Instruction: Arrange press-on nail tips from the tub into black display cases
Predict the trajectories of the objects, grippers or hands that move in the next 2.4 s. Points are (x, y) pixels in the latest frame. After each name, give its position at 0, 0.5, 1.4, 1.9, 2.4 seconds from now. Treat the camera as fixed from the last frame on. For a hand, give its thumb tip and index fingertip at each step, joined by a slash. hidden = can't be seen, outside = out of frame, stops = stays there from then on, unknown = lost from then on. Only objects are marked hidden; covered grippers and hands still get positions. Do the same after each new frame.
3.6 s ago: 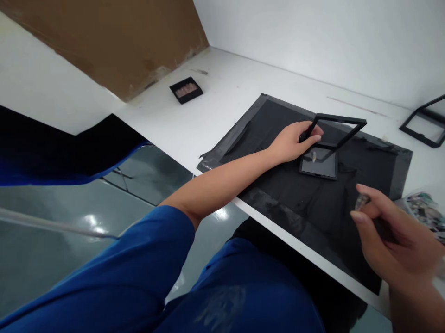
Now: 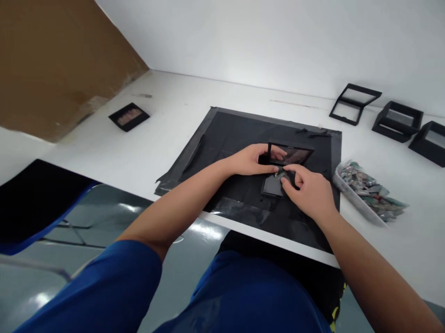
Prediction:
clear plastic tub of nail tips: (369, 192) (369, 192) (369, 192) (369, 192) (378, 195)
left hand: (278, 173)/(286, 156) (276, 172)/(288, 158) (276, 175)/(288, 157) (274, 167)/(282, 146) (306, 208)/(285, 199)

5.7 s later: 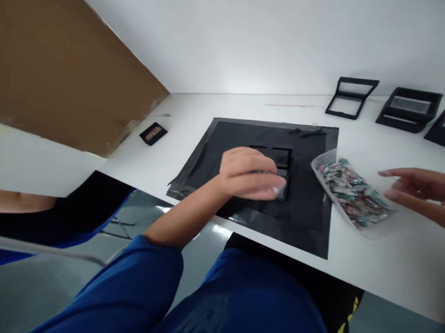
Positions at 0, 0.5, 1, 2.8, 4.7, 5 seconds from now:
clear plastic tub of nail tips: hidden (376, 171) (376, 171) (376, 171) (376, 171) (358, 202)
silver nail tip: (277, 191) (253, 170) (261, 178) (275, 186) (276, 173) (276, 173)
left hand: (281, 188)/(280, 180) (258, 169)/(257, 164) (267, 181)/(266, 171) (253, 160)/(250, 170) (247, 156)/(242, 168) (308, 192)/(284, 189)

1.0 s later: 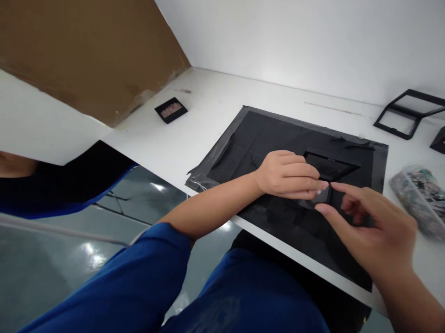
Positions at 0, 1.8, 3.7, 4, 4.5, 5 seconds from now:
clear plastic tub of nail tips: (421, 199) (421, 199) (421, 199) (396, 228) (374, 226) (372, 226)
silver nail tip: (319, 191) (326, 202) (318, 183) stops
left hand: (322, 196)/(325, 184) (317, 171)/(298, 177) (312, 166)/(294, 175) (420, 234)/(365, 216) (393, 245)/(425, 245) (426, 256)/outside
right hand: (329, 204)/(339, 188) (322, 211)/(322, 193) outside (432, 221)/(428, 207) (423, 217)/(405, 211) (426, 218)/(406, 214)

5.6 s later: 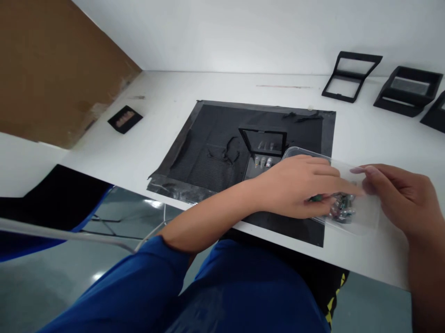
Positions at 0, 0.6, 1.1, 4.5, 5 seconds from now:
clear plastic tub of nail tips: (337, 192) (337, 192) (337, 191) (342, 171) (342, 171)
left hand: (337, 198)/(359, 198) (330, 212)/(335, 200) (337, 208)/(334, 208) unknown

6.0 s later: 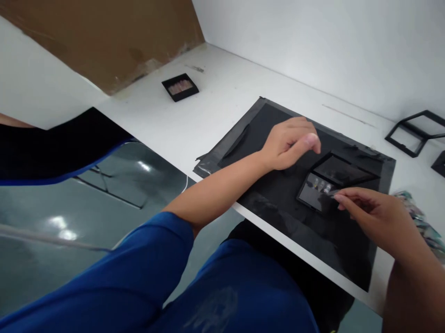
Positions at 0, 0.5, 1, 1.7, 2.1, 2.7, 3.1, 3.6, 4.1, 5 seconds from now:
clear plastic tub of nail tips: (421, 222) (421, 222) (421, 222) (421, 222) (421, 222) (444, 238) (438, 234) (429, 230) (423, 228) (416, 226)
left hand: (312, 137)/(316, 155) (336, 150)/(336, 139) (332, 148)/(329, 149) (330, 143)/(333, 144) (346, 162)/(356, 168) (412, 245)/(422, 239) (432, 240)/(441, 245) (429, 247)/(422, 250) (401, 234)/(397, 235) (419, 244)/(426, 240)
right hand: (336, 197)/(334, 197) (331, 192)/(335, 188) (331, 195)/(333, 190) (373, 200)/(371, 197) unknown

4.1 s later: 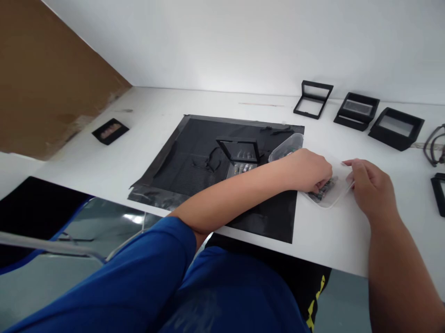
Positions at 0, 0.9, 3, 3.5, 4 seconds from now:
clear plastic tub of nail tips: (314, 174) (313, 175) (223, 148) stops
small nail tip: hidden hidden (222, 187) (223, 184) (229, 178)
left hand: (314, 187)/(315, 188) (325, 189)/(334, 183) (207, 186)/(216, 187) (209, 187)/(220, 188) (214, 176)/(229, 185)
right hand: (354, 162)/(342, 165) (353, 163)/(344, 175) (233, 195)/(221, 188) (230, 190)/(226, 183) (238, 188)/(231, 177)

